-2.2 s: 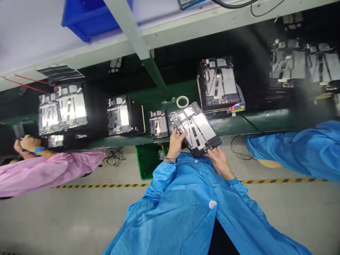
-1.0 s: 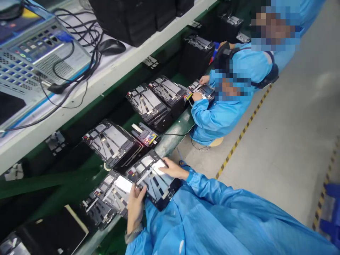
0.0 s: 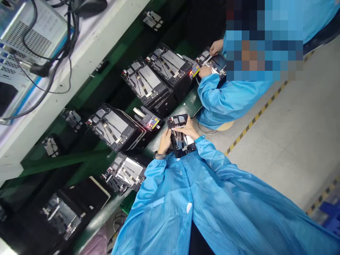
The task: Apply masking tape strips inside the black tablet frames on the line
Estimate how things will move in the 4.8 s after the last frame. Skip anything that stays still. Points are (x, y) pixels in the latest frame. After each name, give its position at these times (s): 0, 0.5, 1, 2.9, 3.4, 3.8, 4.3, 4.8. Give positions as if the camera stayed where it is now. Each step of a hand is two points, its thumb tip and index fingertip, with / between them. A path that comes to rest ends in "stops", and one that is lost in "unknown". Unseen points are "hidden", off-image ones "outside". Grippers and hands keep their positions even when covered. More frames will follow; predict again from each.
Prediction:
black tablet frame with silver plate: (182, 135) (183, 133) (184, 134) (177, 136) (177, 136) (180, 140) (179, 149) (154, 165)
left hand: (172, 129)/(174, 128) (173, 124)/(175, 126) (180, 131)/(176, 124) (166, 128)/(170, 128) (167, 129)/(171, 129) (172, 132)/(172, 133) (169, 141)/(170, 140) unknown
right hand: (174, 130)/(187, 114) (174, 126)/(188, 111) (188, 114)/(196, 106) (168, 130)/(180, 112) (168, 131)/(180, 112) (171, 135)/(180, 115) (169, 144)/(175, 122) (157, 158)/(155, 151)

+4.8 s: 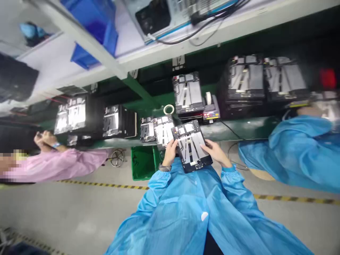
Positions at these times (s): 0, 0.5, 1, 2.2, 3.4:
black tablet frame with silver plate: (192, 146) (164, 133) (166, 133) (167, 127) (161, 132)
right hand: (201, 143)/(200, 137) (168, 134)/(172, 131) (169, 134)/(174, 130) (172, 126)/(175, 123) (165, 133)/(168, 130)

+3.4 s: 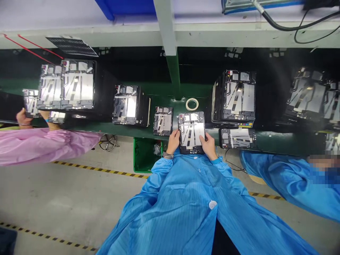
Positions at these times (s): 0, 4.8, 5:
left hand: (178, 131)/(181, 128) (174, 120)/(173, 119) (203, 122)/(199, 109)
right hand: (199, 135)/(200, 131) (240, 137)/(245, 139) (225, 138)/(233, 136)

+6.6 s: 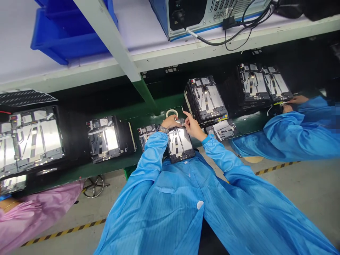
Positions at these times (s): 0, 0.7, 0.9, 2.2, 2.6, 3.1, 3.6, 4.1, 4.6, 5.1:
masking tape strip: (183, 110) (178, 111) (178, 109) (186, 115) (165, 124) (161, 123) (165, 126) (165, 132) (165, 132) hidden
left hand: (182, 128)/(178, 121) (184, 128)/(178, 121) (184, 127)/(178, 120) (178, 123)/(176, 116) (164, 133)/(161, 128) (166, 131)/(162, 129) (166, 131)/(162, 129) (165, 132)/(160, 126) (165, 132)/(165, 127) (165, 131)/(166, 128)
right hand: (186, 124)/(183, 111) (183, 125)/(179, 110) (182, 125)/(179, 109) (184, 123)/(185, 115) (171, 132)/(166, 124) (167, 128)/(161, 123) (169, 130)/(167, 124) (167, 139)/(165, 131) (168, 137)/(166, 132) (170, 133)/(165, 133)

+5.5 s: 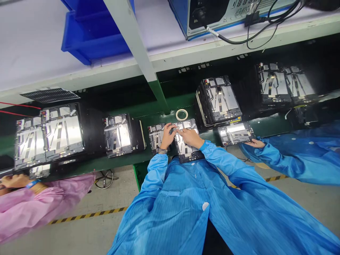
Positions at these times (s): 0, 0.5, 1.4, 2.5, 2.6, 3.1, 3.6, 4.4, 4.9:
black tablet frame with silver plate: (188, 141) (188, 141) (156, 139) (155, 137) stops
masking tape strip: hidden hidden hidden (241, 131) (239, 134) (195, 114) (192, 109) (188, 117) (188, 117)
left hand: (176, 130)/(177, 127) (177, 135)/(172, 130) (153, 140)/(150, 137) (175, 130)/(173, 125) (188, 129)/(184, 121) (191, 127)/(189, 119) stops
right hand: (183, 136)/(177, 131) (199, 141)/(199, 134) (235, 124)/(235, 125) (238, 127)/(243, 127) (233, 133)/(239, 131) (198, 124)/(195, 114) (195, 125)/(193, 109) (195, 127)/(188, 115) (193, 127)/(186, 115)

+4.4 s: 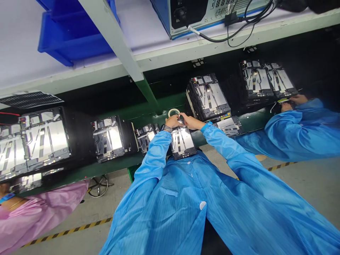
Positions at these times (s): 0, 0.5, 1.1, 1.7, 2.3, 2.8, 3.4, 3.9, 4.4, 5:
masking tape strip: (180, 116) (179, 117) (179, 116) (179, 117) (188, 112) (188, 121) (173, 123) (168, 126) stops
left hand: (184, 126)/(180, 119) (183, 126)/(180, 119) (184, 126)/(180, 120) (184, 127)/(180, 119) (184, 126)/(180, 120) (185, 126)/(180, 119) (165, 124)/(164, 120) (168, 132)/(165, 129) stops
right hand: (187, 126)/(179, 115) (185, 125)/(178, 114) (184, 126)/(179, 112) (184, 126)/(179, 114) (190, 123)/(189, 111) (189, 132)/(188, 121) (175, 133)/(174, 122) (173, 130)/(168, 122) (173, 130)/(167, 125) (171, 131)/(166, 127)

